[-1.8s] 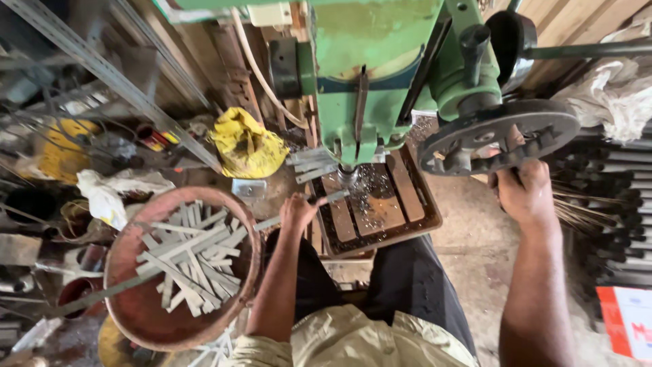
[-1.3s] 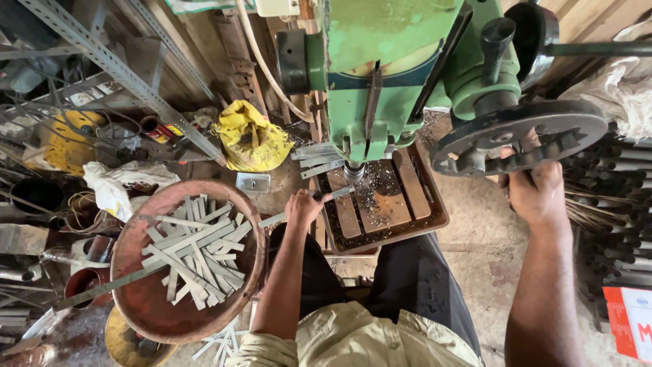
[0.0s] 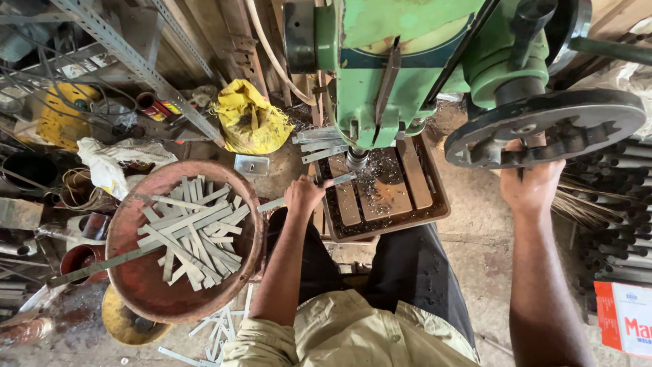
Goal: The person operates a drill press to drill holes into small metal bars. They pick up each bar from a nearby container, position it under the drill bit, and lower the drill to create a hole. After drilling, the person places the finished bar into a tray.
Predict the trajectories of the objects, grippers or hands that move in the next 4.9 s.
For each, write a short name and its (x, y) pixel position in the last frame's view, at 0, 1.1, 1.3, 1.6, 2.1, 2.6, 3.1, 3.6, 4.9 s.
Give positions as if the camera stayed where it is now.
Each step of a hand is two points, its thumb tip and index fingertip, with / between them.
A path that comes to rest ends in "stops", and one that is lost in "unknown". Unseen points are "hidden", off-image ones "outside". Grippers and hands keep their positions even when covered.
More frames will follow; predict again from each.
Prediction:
drill press feed lever with black hub and spokes: (570, 43) (569, 47) (568, 47) (564, 38) (566, 47) (566, 45) (571, 41) (565, 55) (572, 30)
left hand: (333, 183)/(309, 192) (326, 182)/(312, 190) (328, 181)/(311, 188) (328, 182)/(308, 191) (328, 181)/(308, 190) (327, 179)/(308, 193) (325, 178)/(308, 189) (331, 181)/(308, 188) (290, 182)/(284, 180)
right hand: (516, 140)/(518, 130) (515, 141)/(513, 126) (515, 141)/(513, 127) (511, 142)/(509, 138) (512, 141)/(511, 125) (511, 132)/(512, 126) (517, 134)/(530, 106) (513, 139)/(511, 124) (534, 158)/(543, 117)

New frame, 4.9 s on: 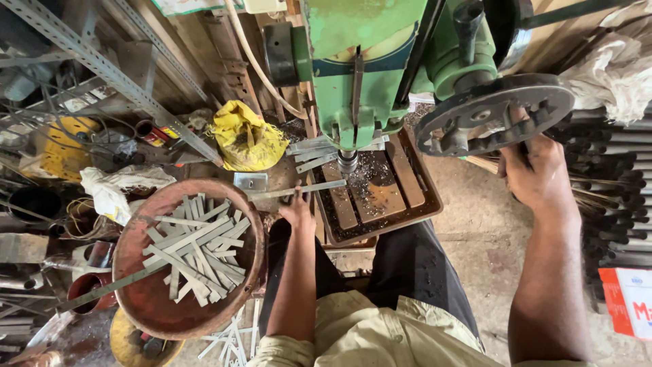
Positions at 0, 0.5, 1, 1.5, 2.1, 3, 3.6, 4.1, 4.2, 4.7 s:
drill press feed lever with black hub and spokes: (523, 23) (517, 28) (517, 26) (520, 26) (524, 38) (520, 32) (520, 30) (522, 33) stops
left hand: (287, 188)/(281, 188) (270, 199)/(285, 174) (280, 199)/(283, 192) (302, 190)/(285, 188) (300, 191)/(279, 200) (325, 185)/(315, 185) (324, 182)/(308, 177) (324, 186)/(307, 188) stops
right hand: (505, 143)/(509, 104) (504, 144)/(509, 98) (497, 135)/(491, 130) (492, 133)/(489, 135) (494, 134)/(504, 114) (494, 136)/(500, 114) (491, 129)/(496, 117) (487, 132)/(494, 115) (487, 131)/(496, 113) (486, 126)/(496, 103)

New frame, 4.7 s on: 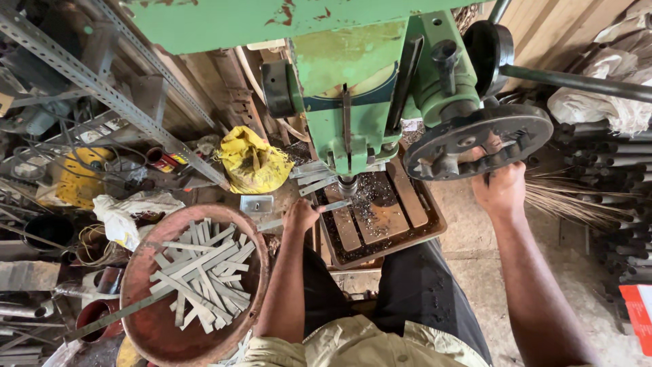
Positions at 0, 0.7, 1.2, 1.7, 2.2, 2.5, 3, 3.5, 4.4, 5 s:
short flat metal bar: (305, 214) (305, 214) (305, 214) (305, 211) (305, 210) (303, 214) (292, 235) hidden hidden hidden
short flat metal bar: (194, 296) (194, 296) (194, 296) (194, 296) (194, 296) (194, 296) (194, 296) (194, 296) (193, 263) (323, 263)
drill press feed lever with black hub and spokes: (501, 68) (503, 69) (504, 69) (504, 65) (503, 70) (503, 70) (494, 49) (499, 51) (510, 54) (496, 57)
left hand: (326, 207)/(306, 211) (327, 206)/(307, 211) (327, 204)/(308, 215) (326, 203)/(309, 202) (328, 204)/(309, 210) (327, 206)/(308, 211) (303, 225)/(299, 234) (208, 318)/(200, 327) (198, 277)/(197, 268) (324, 259)/(322, 252)
right hand: (475, 152)/(484, 130) (476, 151)/(483, 128) (477, 148)/(478, 130) (479, 145)/(481, 137) (476, 150)/(476, 136) (476, 150)/(474, 132) (500, 162)/(502, 167) (471, 170)/(471, 151) (497, 170)/(500, 126) (491, 164)/(491, 130)

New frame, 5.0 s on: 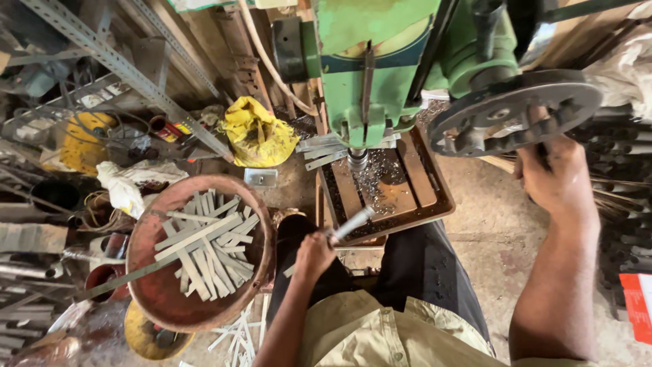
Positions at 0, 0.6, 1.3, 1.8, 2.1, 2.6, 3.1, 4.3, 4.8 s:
short flat metal bar: (328, 241) (309, 208) (310, 196) stops
drill press feed lever with black hub and spokes: (541, 17) (552, 14) (540, 22) (545, 24) (550, 34) (546, 33) stops
left hand: (329, 236)/(328, 229) (318, 204)/(309, 209) (316, 191)/(320, 190) (322, 190)/(309, 193) (322, 188)/(310, 190) (317, 194)/(310, 193) (318, 196)/(310, 192) (323, 188)/(310, 193) (325, 186)/(310, 192)
right hand: (521, 142)/(525, 104) (526, 142)/(523, 146) (518, 143)/(520, 107) (511, 141)/(507, 131) (504, 130)/(507, 140) (499, 131)/(506, 126) (497, 130)/(504, 120) (502, 127)/(516, 104) (503, 126)/(515, 102)

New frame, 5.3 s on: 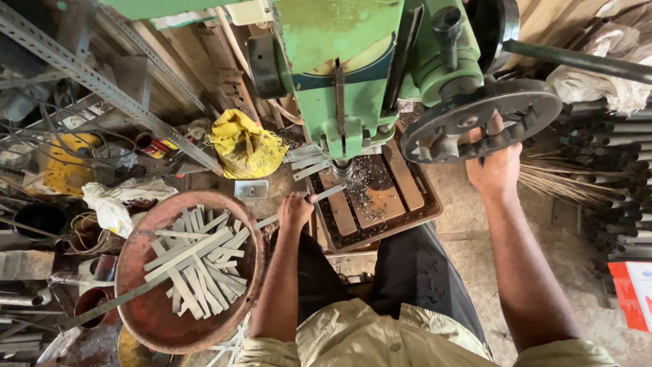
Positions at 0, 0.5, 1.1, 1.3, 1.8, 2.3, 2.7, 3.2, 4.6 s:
short flat metal bar: (300, 206) (300, 205) (291, 203) (259, 221) (283, 197) (305, 203) (296, 203) stops
drill press feed lever with black hub and spokes: (505, 45) (504, 51) (503, 19) (505, 22) (504, 24) (511, 30) (502, 33) (500, 39) (508, 41)
left hand: (309, 199)/(300, 203) (311, 197)/(302, 201) (296, 200)/(295, 201) (266, 209)/(265, 212) (283, 198)/(262, 190) (280, 207)/(275, 201) (296, 203)/(278, 201) (294, 204)/(271, 207) (308, 191)/(295, 187)
right hand: (474, 129)/(485, 104) (475, 129)/(482, 106) (503, 142)/(504, 144) (501, 141)/(503, 150) (499, 145)/(499, 149) (497, 143)/(495, 144) (480, 139)/(484, 123) (472, 137)/(472, 136) (474, 140)/(486, 130)

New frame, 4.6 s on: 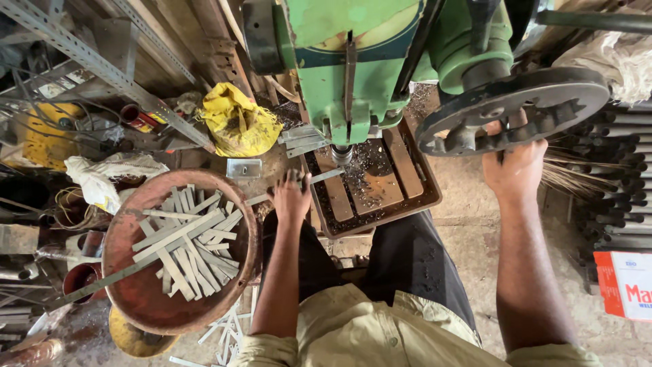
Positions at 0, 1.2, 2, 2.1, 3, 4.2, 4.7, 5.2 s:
short flat metal bar: hidden hidden hidden hidden hidden hidden (190, 266) (269, 253)
drill press feed lever with black hub and spokes: (538, 17) (539, 20) (534, 20) (536, 19) (529, 30) hidden hidden outside
left hand: (307, 174)/(294, 169) (316, 178)/(302, 174) (313, 175)/(296, 181) (314, 174)/(296, 179) (312, 175)/(297, 186) (193, 278)/(185, 284) (211, 247)/(201, 249) (269, 260)/(270, 247)
right hand: (489, 127)/(503, 117) (494, 121)/(512, 103) (493, 114)/(508, 99) (492, 115)/(507, 97) (485, 115)/(500, 94) unknown

